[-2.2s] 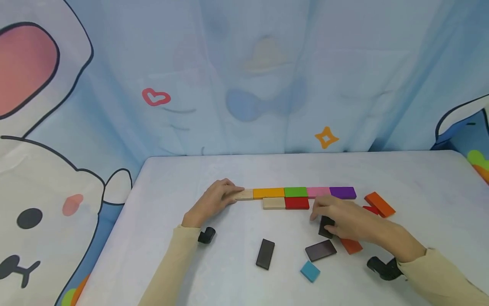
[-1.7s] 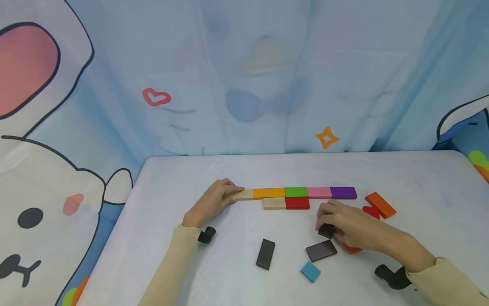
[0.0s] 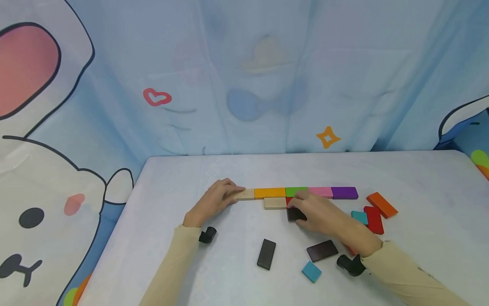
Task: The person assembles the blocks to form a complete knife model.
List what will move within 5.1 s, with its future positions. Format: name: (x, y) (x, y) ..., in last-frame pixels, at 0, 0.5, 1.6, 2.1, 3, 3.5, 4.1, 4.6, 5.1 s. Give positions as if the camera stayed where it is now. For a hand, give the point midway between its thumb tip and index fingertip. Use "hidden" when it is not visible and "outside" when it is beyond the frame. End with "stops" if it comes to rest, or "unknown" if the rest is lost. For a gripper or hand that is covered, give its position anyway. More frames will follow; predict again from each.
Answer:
dark brown rectangular block: (322, 251) (322, 251) (322, 251) (322, 251) (321, 246) (283, 213) (272, 213) stops
right hand: (305, 213) (306, 214) (318, 214) (327, 252) (324, 247) (292, 213) (282, 212) stops

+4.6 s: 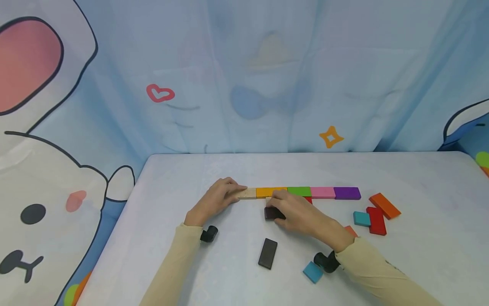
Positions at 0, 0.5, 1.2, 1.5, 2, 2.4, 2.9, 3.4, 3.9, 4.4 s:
black rectangular block: (267, 253) (267, 253) (267, 253) (267, 253) (267, 256) (268, 257) (272, 260) (279, 243) (278, 225) (277, 226)
right hand: (285, 212) (286, 212) (298, 207) (295, 224) (279, 262) (277, 261) (283, 260) (287, 242) (286, 225) (284, 225)

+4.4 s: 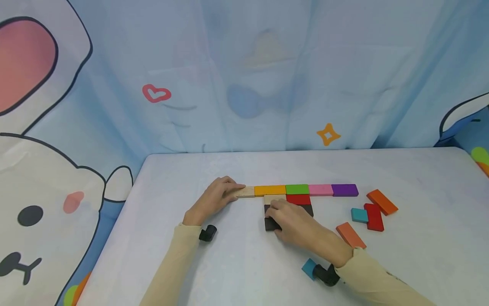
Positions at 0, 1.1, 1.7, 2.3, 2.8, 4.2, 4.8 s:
salmon orange rectangular block: (351, 236) (351, 236) (351, 236) (355, 239) (355, 240) (319, 224) (302, 223)
left hand: (255, 191) (255, 191) (276, 195) (292, 213) stops
right hand: (283, 223) (287, 219) (327, 217) (350, 235) (352, 236) (323, 223) (308, 224)

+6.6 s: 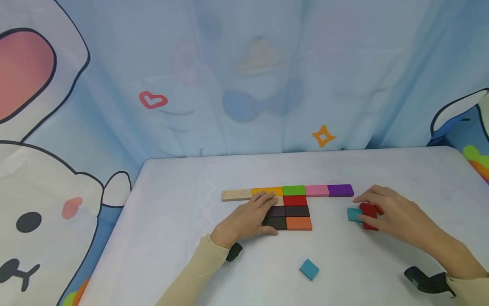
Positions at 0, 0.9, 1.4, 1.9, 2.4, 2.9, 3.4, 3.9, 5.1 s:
red rectangular block: (369, 216) (370, 217) (375, 217) (376, 219) (364, 208) (327, 201) (319, 200) stops
left hand: (291, 214) (314, 215) (313, 214) unknown
right hand: (365, 212) (372, 218) (375, 218) (385, 219) (370, 208) (334, 201) (327, 201) stops

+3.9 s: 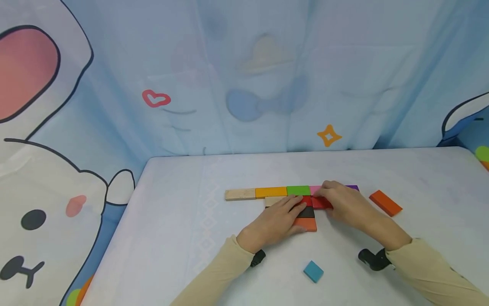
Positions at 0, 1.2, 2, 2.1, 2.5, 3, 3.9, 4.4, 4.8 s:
bright orange rectangular block: (386, 203) (386, 203) (386, 203) (386, 203) (386, 203) (385, 202) (364, 196) (330, 213) (328, 213)
right hand: (331, 203) (329, 202) (332, 201) (338, 199) (373, 195) (390, 199) (365, 196) (334, 212) (333, 212)

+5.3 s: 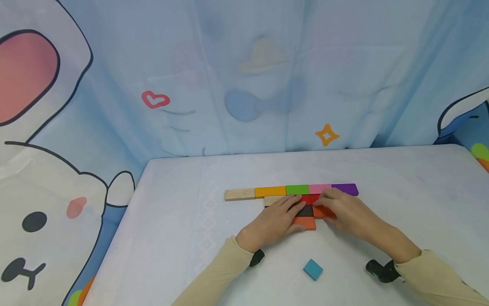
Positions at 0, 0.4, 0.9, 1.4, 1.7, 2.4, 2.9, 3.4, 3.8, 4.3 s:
teal square block: hidden hidden hidden (359, 216) (362, 217) (347, 202) (343, 199) stops
right hand: (332, 211) (331, 211) (339, 210) (361, 218) (365, 218) (353, 204) (348, 201) (348, 202) (349, 202) (338, 224)

